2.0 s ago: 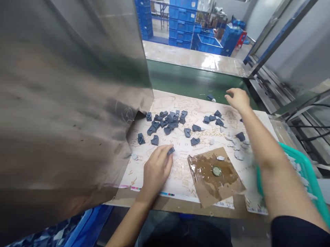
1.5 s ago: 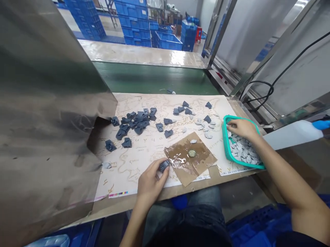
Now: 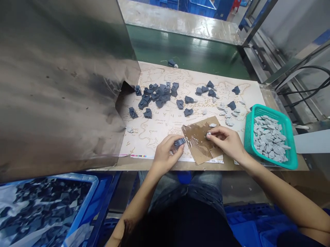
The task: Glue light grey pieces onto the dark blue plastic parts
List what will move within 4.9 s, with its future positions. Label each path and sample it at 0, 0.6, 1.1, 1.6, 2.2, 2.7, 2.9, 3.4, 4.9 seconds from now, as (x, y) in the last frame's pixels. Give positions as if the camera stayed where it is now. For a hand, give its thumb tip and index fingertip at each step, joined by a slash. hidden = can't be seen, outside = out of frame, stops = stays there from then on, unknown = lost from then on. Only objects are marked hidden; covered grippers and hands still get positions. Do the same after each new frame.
dark blue plastic part: (179, 143) (179, 143) (179, 143) (174, 142) (173, 143) stops
light grey piece: (209, 135) (209, 135) (212, 133) (185, 140) (174, 141) (173, 141) (172, 141) (187, 130) (170, 134)
left hand: (181, 144)/(184, 139) (181, 144)/(184, 139) (182, 145)/(183, 140) (180, 143)/(180, 140) (179, 144)/(180, 139) (179, 146)/(179, 140) (178, 145)/(179, 139) (175, 144)/(177, 138) (177, 145)/(175, 133)
right hand: (206, 135)/(208, 135) (207, 136)/(211, 138) (213, 131)/(216, 133) (188, 139)/(192, 139) (182, 142)/(185, 141) (182, 142)/(184, 142) (182, 142)/(185, 143) (191, 130)/(196, 130) (178, 138)/(181, 140)

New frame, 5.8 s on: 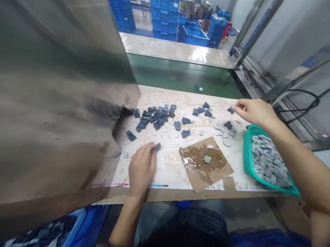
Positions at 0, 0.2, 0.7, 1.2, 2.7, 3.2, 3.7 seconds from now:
dark blue plastic part: (156, 148) (165, 153) (174, 166) (175, 168) (170, 175) (170, 176) (173, 176)
light grey piece: hidden hidden hidden (248, 148) (186, 171) stops
left hand: (154, 152)/(157, 147) (164, 157)/(161, 147) (175, 169)/(172, 160) (176, 171)/(175, 161) (178, 176)/(175, 166) (178, 177)/(174, 167) (181, 178)/(177, 168)
right hand: (232, 109)/(234, 112) (256, 144)/(255, 143) (254, 156)/(250, 156) (243, 152)/(245, 148) (186, 174)/(184, 170) (182, 174)/(180, 171) (184, 175)/(182, 174)

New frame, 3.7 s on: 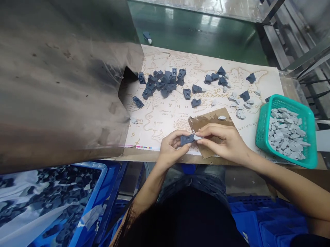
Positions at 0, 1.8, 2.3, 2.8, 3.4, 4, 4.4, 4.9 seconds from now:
dark blue plastic part: (187, 139) (111, 223) hidden hidden hidden hidden hidden hidden
light grey piece: (197, 137) hidden hidden (251, 82) (250, 100) (238, 118) (237, 115) (223, 112)
dark blue plastic part: hidden hidden hidden hidden (172, 96) (210, 117) (192, 120) hidden
left hand: (193, 143)/(189, 135) (117, 223)/(108, 225) unknown

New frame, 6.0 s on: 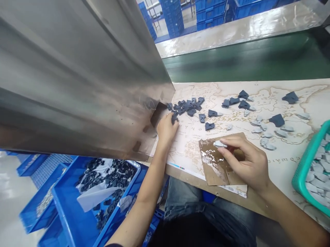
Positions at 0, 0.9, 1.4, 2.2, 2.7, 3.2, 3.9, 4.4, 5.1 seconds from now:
light grey piece: (220, 144) (221, 146) (212, 132) (216, 144) (215, 152) (211, 154) (214, 148) (272, 61) (138, 55)
dark blue plastic part: (174, 118) (194, 140) hidden hidden hidden hidden hidden hidden hidden
dark blue plastic part: (163, 124) (163, 124) (163, 124) (177, 129) (197, 150) (201, 155) (200, 152) (222, 81) (214, 79)
left hand: (175, 121)/(175, 113) (197, 139)/(197, 129) unknown
right hand: (219, 148)/(218, 143) (220, 150)/(219, 145) (223, 143)/(225, 137) (219, 149)/(216, 143) (215, 155)/(210, 150) (214, 155)/(207, 154) (215, 152)/(208, 149) (236, 154)/(234, 137) outside

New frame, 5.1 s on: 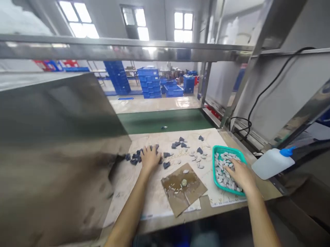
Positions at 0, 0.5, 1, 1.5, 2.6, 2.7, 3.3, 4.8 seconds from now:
dark blue plastic part: hidden (151, 158) (148, 158) (149, 163) (150, 162) (148, 162) (153, 160) (158, 177)
light grey piece: hidden hidden (210, 163) (189, 165) (162, 197) (163, 193) (174, 178) (169, 176)
left hand: (160, 151)/(156, 145) (154, 160)/(155, 153) (153, 163)/(156, 159) (152, 164)/(153, 159) (151, 166)/(155, 160) (150, 165)/(154, 159) (152, 161)/(156, 157) (163, 181)/(164, 173)
right hand: (223, 165)/(225, 162) (224, 166)/(222, 166) (217, 165)/(218, 162) (203, 165)/(204, 162) (166, 201)/(168, 197) (168, 196)/(168, 189) (180, 180)/(177, 180) (175, 178)/(177, 176)

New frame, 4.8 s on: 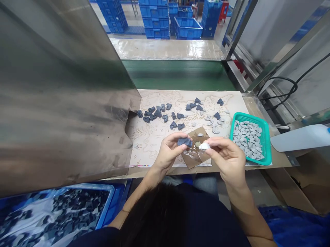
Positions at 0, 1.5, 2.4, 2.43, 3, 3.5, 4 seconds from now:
dark blue plastic part: (184, 142) (188, 82) (179, 88) stops
light grey piece: (204, 146) (191, 84) (181, 89) stops
dark blue plastic part: (173, 126) (175, 124) (182, 125) (182, 126) (183, 127) (187, 128) (184, 126)
light grey piece: hidden hidden (242, 127) (241, 127) (239, 124) (225, 132) (210, 137)
left hand: (188, 146)/(187, 137) (179, 124)/(179, 120) (183, 128)/(185, 122) (183, 129)/(186, 122) (186, 129)/(186, 123) (188, 131)/(186, 124) (185, 127)/(187, 123)
right hand: (205, 147)/(206, 144) (193, 86)/(191, 86) (241, 129)/(237, 128) (240, 130)/(237, 128) (238, 127)/(238, 124) (221, 133)/(221, 130) (210, 135)/(207, 134)

